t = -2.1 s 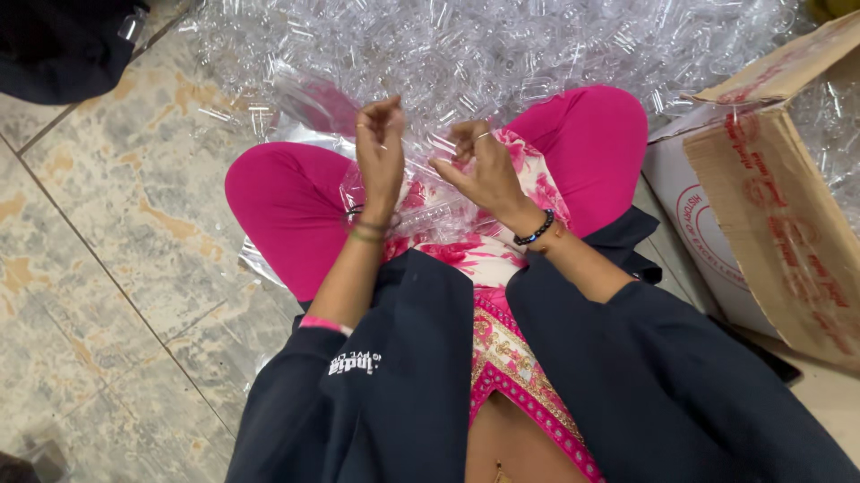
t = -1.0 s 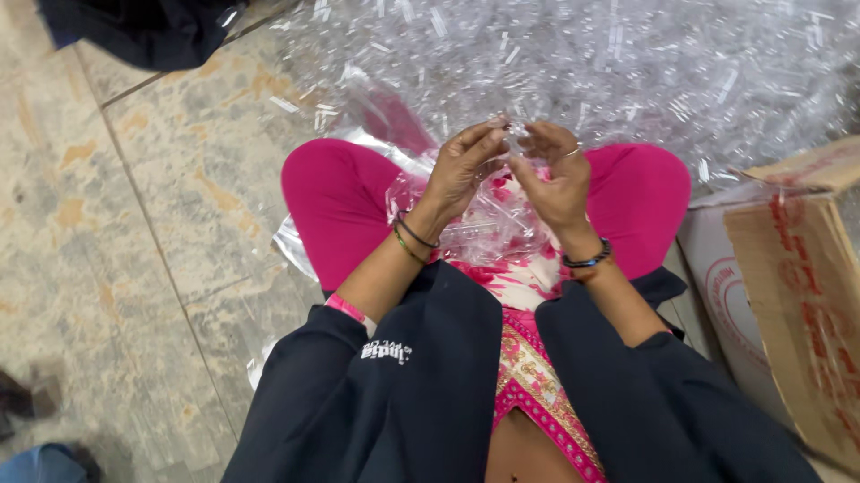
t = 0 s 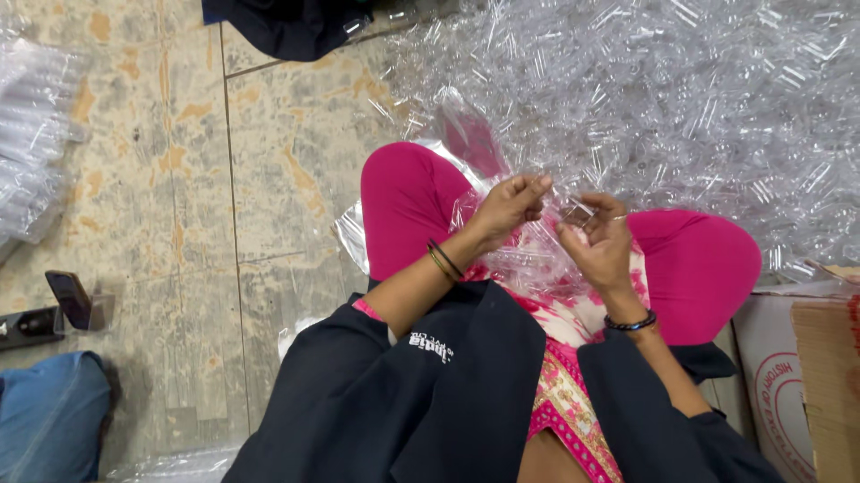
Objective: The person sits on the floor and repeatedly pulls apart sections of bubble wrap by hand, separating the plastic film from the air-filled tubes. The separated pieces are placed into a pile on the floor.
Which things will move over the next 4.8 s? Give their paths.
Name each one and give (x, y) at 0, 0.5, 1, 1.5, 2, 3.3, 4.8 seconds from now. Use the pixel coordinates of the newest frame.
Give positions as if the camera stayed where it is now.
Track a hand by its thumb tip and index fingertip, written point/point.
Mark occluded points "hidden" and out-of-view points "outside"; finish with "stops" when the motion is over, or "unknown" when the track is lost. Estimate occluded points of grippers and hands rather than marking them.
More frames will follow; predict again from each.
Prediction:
stack of clear plastic cups: (517, 268) (527, 265) (526, 261) (524, 259) (464, 210) (530, 282) (531, 278)
small clear plastic cup: (571, 211) (624, 214) (581, 237) (561, 227) hidden hidden hidden
small clear plastic cup: hidden hidden hidden hidden hidden (596, 187) (566, 209)
left hand: (550, 181)/(543, 180) (545, 245)/(540, 209) (520, 263)/(529, 228) (528, 243)/(539, 210) (466, 167)/(464, 147) (542, 270)/(552, 242) (551, 211)/(557, 182)
right hand: (564, 225)/(587, 193) (622, 227)/(629, 207) (577, 252)/(581, 228) (576, 224)/(589, 194) (564, 216)/(578, 189) (576, 198)/(594, 178) (567, 234)/(602, 204)

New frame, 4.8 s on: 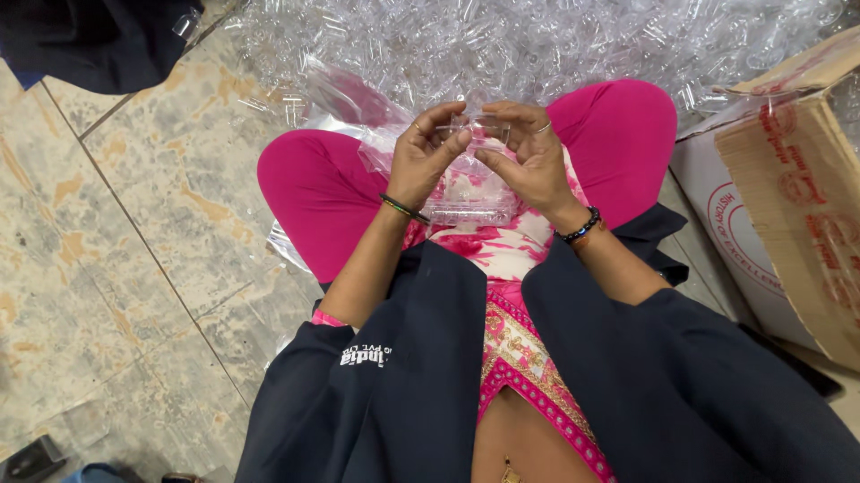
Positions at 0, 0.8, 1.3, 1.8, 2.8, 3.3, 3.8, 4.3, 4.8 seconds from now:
stack of clear plastic cups: (466, 213) (466, 212) (487, 204) (467, 211) (472, 214) (478, 199) (495, 120) (507, 118) (503, 105)
small clear plastic cup: (473, 130) (549, 134) (511, 136) hidden hidden hidden hidden hidden hidden
small clear plastic cup: hidden hidden hidden (489, 73) (567, 131) (534, 195) hidden hidden hidden
left hand: (461, 138)/(457, 106) (458, 223)/(453, 190) (479, 224)/(489, 189) (438, 145)/(437, 130) (453, 225)/(449, 181) (440, 221)/(437, 187) (440, 151)/(445, 136) (436, 122)/(459, 132) (407, 101)/(450, 111)
right hand: (483, 155)/(502, 110) (543, 151)/(551, 118) (504, 138)/(510, 106) (480, 97)/(486, 49) (562, 150)/(577, 121) (540, 201)/(541, 172) (542, 93)/(552, 61) (524, 108)/(572, 58) (482, 150)/(562, 68)

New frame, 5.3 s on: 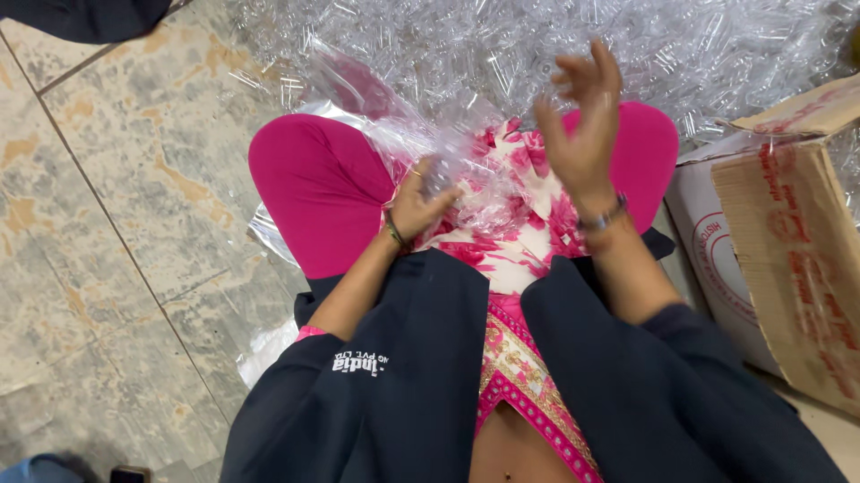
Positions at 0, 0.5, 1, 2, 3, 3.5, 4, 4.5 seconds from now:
stack of clear plastic cups: (450, 150) (363, 82) (424, 50) (458, 87) (514, 127) (555, 218) (489, 202) (488, 206)
clear plastic sleeve bag: (443, 164) (443, 164) (443, 164) (443, 164) (418, 164) (417, 170) (439, 178) (456, 183)
left hand: (458, 194)/(445, 156) (417, 124)/(397, 107) (473, 119)/(455, 88) (499, 114)/(475, 75) (470, 236)/(474, 201) (497, 229)/(518, 186) (546, 273)/(596, 241) (526, 297)/(557, 289)
right hand: (534, 101)/(594, 50) (464, 90)/(468, 64) (481, 147)/(504, 100) (518, 145)/(527, 98) (498, 174)/(520, 142) (608, 246)/(615, 212) (493, 243)/(469, 204) (612, 235)/(588, 212)

